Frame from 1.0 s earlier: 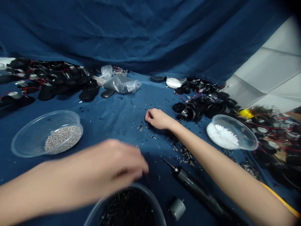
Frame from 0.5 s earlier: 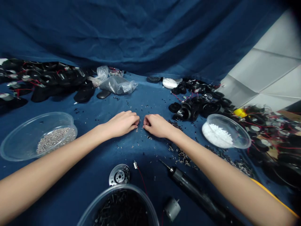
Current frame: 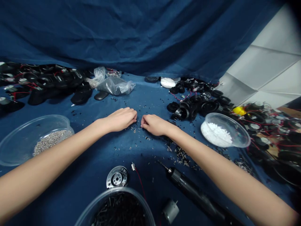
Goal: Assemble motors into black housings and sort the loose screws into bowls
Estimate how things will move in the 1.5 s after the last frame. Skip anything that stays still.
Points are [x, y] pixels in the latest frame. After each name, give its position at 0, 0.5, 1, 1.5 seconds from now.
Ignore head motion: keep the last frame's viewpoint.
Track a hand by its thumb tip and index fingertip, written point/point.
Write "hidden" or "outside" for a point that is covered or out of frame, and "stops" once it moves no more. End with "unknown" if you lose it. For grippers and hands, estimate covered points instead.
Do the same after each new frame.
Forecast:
left hand: [136, 120]/[133, 121] [137, 123]/[135, 125] [125, 121]/[123, 124] [134, 127]/[134, 128]
right hand: [143, 125]/[143, 127] [131, 204]/[135, 198] [145, 129]/[143, 128] [144, 128]/[144, 129]

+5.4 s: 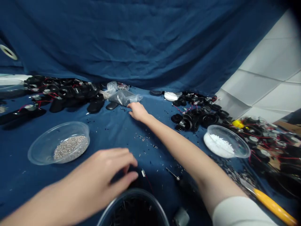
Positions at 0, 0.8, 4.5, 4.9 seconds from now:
yellow utility knife: [269, 203] hidden [289, 199] [292, 199]
left hand: [136, 170]/[136, 171] [128, 188]/[128, 190] unknown
right hand: [130, 112]/[128, 109] [123, 112]/[125, 110] [264, 189]/[254, 185] [280, 204]/[273, 194]

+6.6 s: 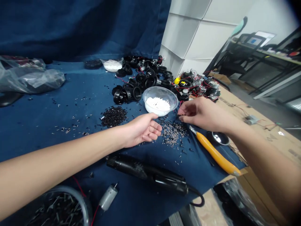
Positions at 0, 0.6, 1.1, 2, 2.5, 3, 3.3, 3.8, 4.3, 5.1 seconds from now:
small bunch of black screws: hidden [148, 149] hidden hidden hidden hidden hidden hidden hidden [81, 198]
left hand: [158, 117]/[160, 130] [157, 121]/[159, 154] unknown
right hand: [182, 120]/[181, 119] [184, 113]/[179, 117] [161, 131]/[160, 132] [71, 205]/outside [90, 200]/[85, 214] [82, 199]/[73, 214] [72, 225]/outside [86, 214]/[80, 224] [86, 195]/[82, 201] [102, 183]/[102, 197]

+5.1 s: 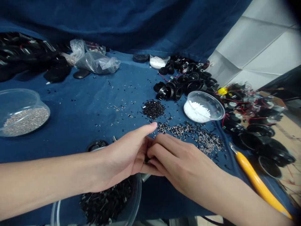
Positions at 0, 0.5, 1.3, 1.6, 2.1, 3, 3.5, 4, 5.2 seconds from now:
small bunch of black screws: [147, 159] [163, 154] [194, 145] [189, 163] hidden hidden hidden hidden hidden
left hand: [159, 121]/[164, 149] [171, 118]/[187, 149] [193, 121]/[190, 151] [181, 133]/[184, 146] [159, 128]/[160, 130] unknown
right hand: [158, 156]/[157, 166] [166, 155]/[158, 158] [190, 148]/[194, 142] [191, 165]/[195, 163] outside unknown

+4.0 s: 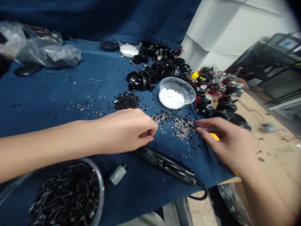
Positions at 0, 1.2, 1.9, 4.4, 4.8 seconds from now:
left hand: [147, 138]/[143, 144] [172, 122]/[169, 123] [168, 127]/[171, 130] unknown
right hand: [197, 129]/[194, 126] [189, 131]/[184, 129] [183, 134]/[182, 135] [178, 126]/[176, 126] [179, 127]/[179, 129]

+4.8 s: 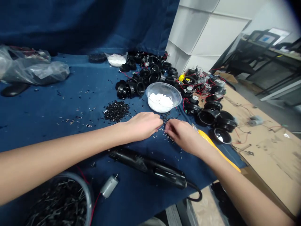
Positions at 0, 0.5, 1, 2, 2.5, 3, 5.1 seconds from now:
left hand: [157, 129]/[156, 130] [158, 120]/[154, 122] [150, 105]/[145, 116] unknown
right hand: [169, 130]/[169, 132] [164, 123]/[161, 124] [165, 119]/[163, 122] [164, 112]/[160, 116] [158, 117]/[151, 118] [161, 117]/[160, 118] [117, 169]/[114, 176]

